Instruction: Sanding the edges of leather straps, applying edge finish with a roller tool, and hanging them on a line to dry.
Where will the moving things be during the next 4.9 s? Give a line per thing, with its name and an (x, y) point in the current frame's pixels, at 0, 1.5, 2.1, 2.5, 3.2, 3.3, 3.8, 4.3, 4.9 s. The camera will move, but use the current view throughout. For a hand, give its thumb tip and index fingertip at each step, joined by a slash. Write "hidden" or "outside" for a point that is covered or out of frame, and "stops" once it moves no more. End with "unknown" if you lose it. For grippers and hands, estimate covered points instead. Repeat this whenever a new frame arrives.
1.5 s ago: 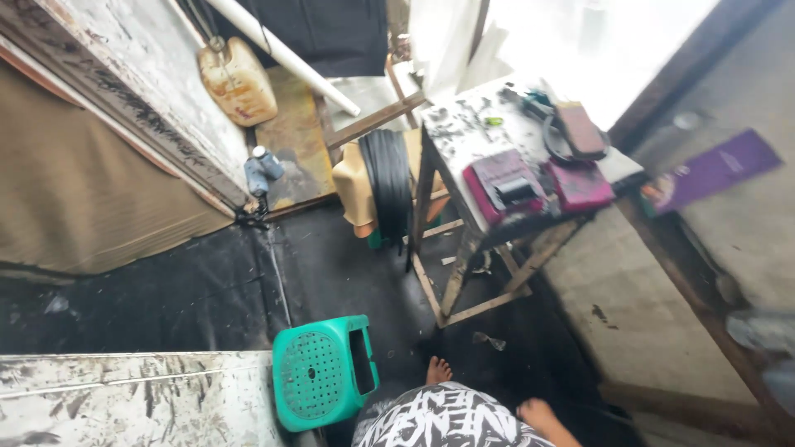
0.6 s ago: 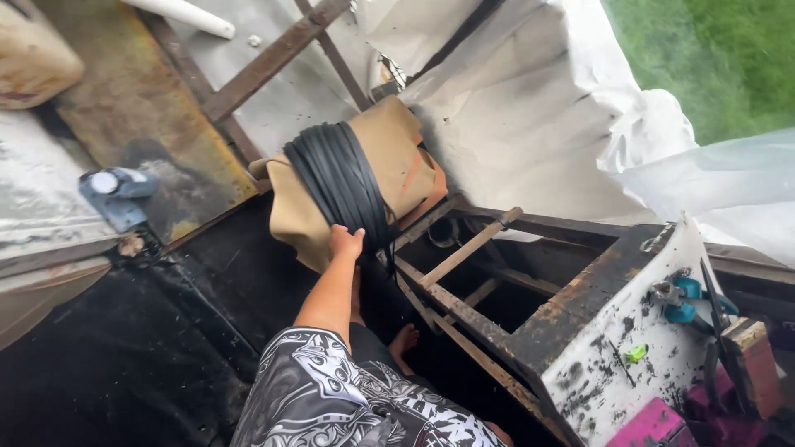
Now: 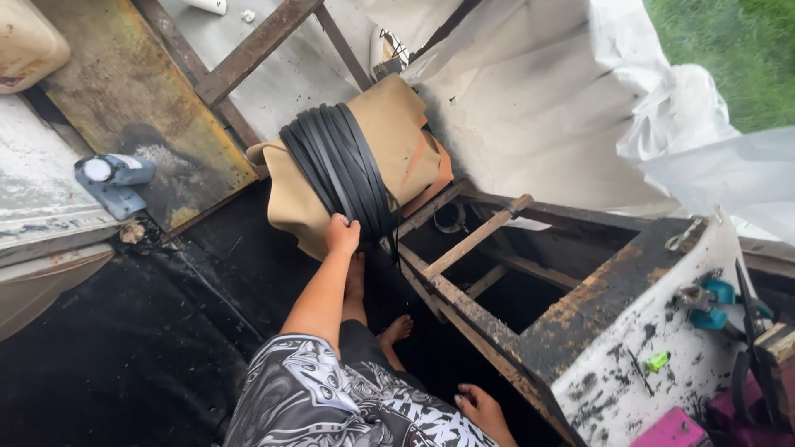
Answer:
black leather strap: hidden (684, 419) outside outside outside outside (720, 422) (685, 419) (624, 394)
left hand: (355, 222)/(351, 227) (359, 351)/(366, 343) outside unknown
right hand: (456, 397)/(457, 388) outside outside outside outside outside outside outside (792, 437)/outside

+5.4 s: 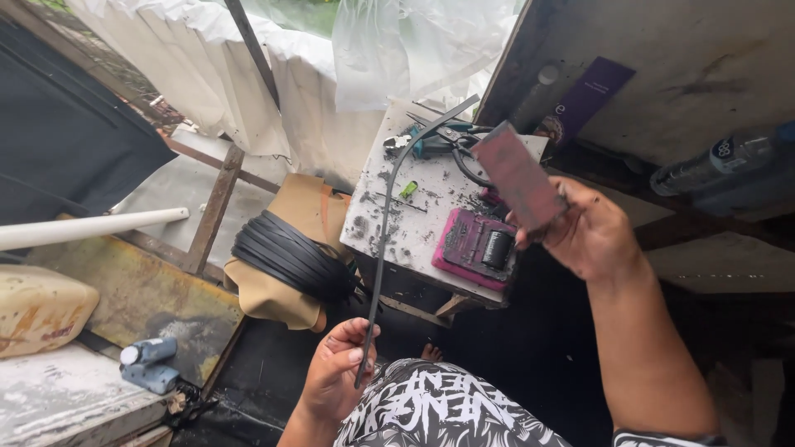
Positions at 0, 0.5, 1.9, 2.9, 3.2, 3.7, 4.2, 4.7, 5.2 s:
black leather strap: (385, 217) (395, 233) (373, 233) (387, 230) (397, 231) (394, 240) (394, 241) (387, 257) (395, 254)
reddish-brown sanding block: (518, 178) (421, 312) (360, 347) (383, 308) (392, 297) (380, 316) (388, 296) (370, 337) (403, 295)
left hand: (362, 353)/(368, 326) (367, 376)/(370, 335) (335, 358)/(355, 321) (342, 360)/(354, 334) (334, 368)/(353, 327) (329, 378)/(354, 328) (345, 361)/(361, 314) (340, 364)/(360, 322) (357, 341)/(371, 307)
right hand: (573, 188)/(527, 192) (450, 349)/(447, 303) (396, 356)/(384, 335) (399, 334)/(393, 309) (406, 330)/(398, 307) (405, 338)/(397, 312) (405, 327)/(401, 304) (398, 348)/(391, 326) (416, 331)/(413, 307)

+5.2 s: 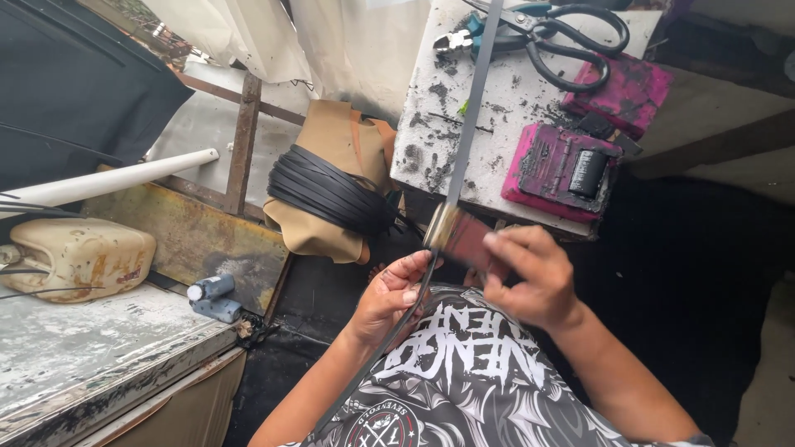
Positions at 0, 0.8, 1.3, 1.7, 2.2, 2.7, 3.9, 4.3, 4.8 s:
black leather strap: (455, 192) (457, 190) (450, 206) (444, 218) (440, 223) (449, 204) (452, 210) (446, 234) (435, 268)
reddish-brown sanding block: (466, 238) (471, 236) (448, 261) (436, 293) (432, 302) (458, 249) (453, 261) (444, 287) (472, 241)
left hand: (419, 293)/(429, 254) (408, 309)/(424, 269) (414, 297)/(426, 251) (404, 311)/(420, 256) (406, 302)/(421, 267) (409, 311)/(425, 259) (414, 304)/(432, 245) (410, 316)/(430, 260) (420, 292)/(431, 252)
right hand: (484, 280)/(482, 254) (492, 276)/(489, 251) (474, 294)/(469, 270) (472, 310)/(463, 290) (465, 321)/(454, 299) (488, 282)/(485, 256) (475, 302)/(471, 275) (480, 299)/(474, 276) (489, 285)/(488, 258)

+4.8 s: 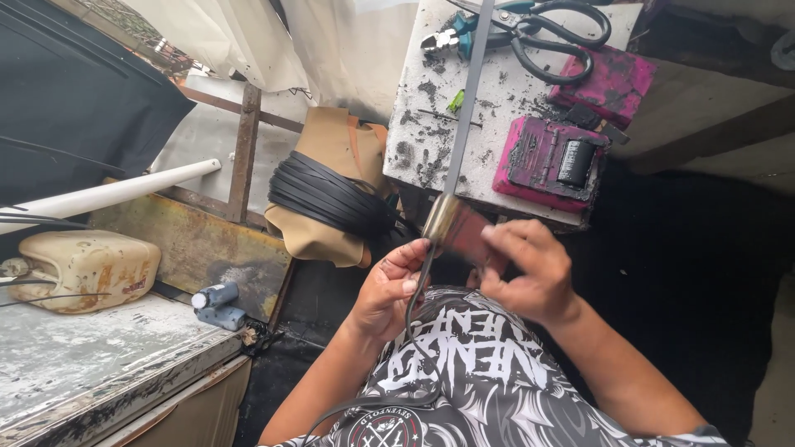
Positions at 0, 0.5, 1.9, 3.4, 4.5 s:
black leather strap: (429, 261) (441, 227) (425, 280) (431, 260) (381, 162)
reddish-brown sanding block: (463, 232) (449, 269) (467, 244) (434, 312) (511, 234)
left hand: (415, 285)/(425, 245) (409, 309)/(423, 265) (410, 311)/(426, 264) (404, 321)/(422, 275) (365, 196)/(367, 162)
right hand: (482, 275)/(479, 248) (483, 290)/(474, 267) (487, 282)/(484, 257) (473, 314)/(462, 295) (529, 273)/(539, 236)

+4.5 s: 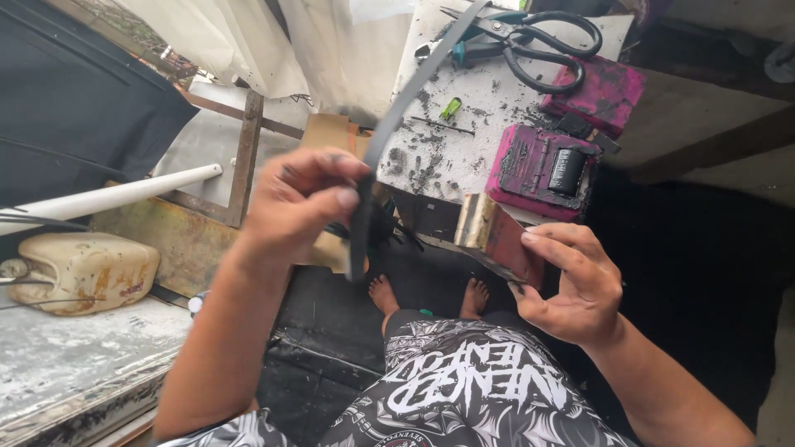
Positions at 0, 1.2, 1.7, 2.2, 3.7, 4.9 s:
black leather strap: (370, 168) (464, 212) (451, 206) (462, 200) (464, 200) (470, 205)
reddish-brown sanding block: (501, 241) (457, 301) (438, 313) (446, 298) (465, 269) (486, 248)
left hand: (354, 201)/(356, 168) (424, 335)/(435, 289) (418, 309)/(427, 277) (415, 314)/(431, 267) (418, 316)/(434, 280) (425, 313)/(439, 269)
right hand: (519, 280)/(528, 243) (492, 326)/(482, 303) (470, 325)/(460, 303) (480, 316)/(471, 293) (488, 304)/(481, 280) (504, 289)/(498, 262)

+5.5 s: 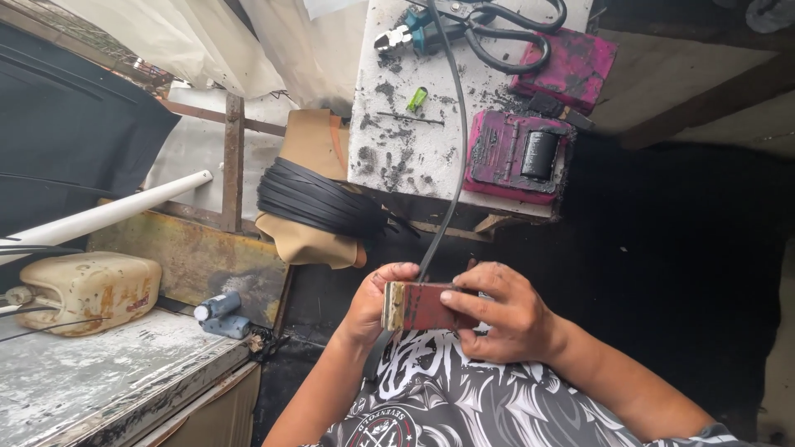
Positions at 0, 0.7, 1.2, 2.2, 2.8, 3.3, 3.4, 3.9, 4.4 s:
black leather strap: (450, 214) (437, 224) (427, 236) (426, 267) (430, 252) (427, 267) (427, 268) (421, 300) (432, 271)
reddish-brown sanding block: (429, 307) (430, 299) (426, 292) (456, 245) (438, 287) (427, 308) (431, 309) (454, 260) (441, 302)
left hand: (410, 298)/(417, 266) (400, 322)/(418, 276) (401, 299)/(411, 259) (403, 306)/(418, 276) (410, 307)/(426, 262) (407, 301)/(419, 276) (415, 293)/(418, 277) (415, 314)/(424, 263) (419, 301)/(429, 281)
right hand: (461, 321)/(446, 301) (464, 305)/(453, 281) (459, 298)/(445, 279) (476, 274)/(468, 248) (473, 292)/(465, 272) (466, 310)/(452, 291) (464, 321)/(448, 300) (483, 286)/(474, 261) (472, 311)/(461, 288)

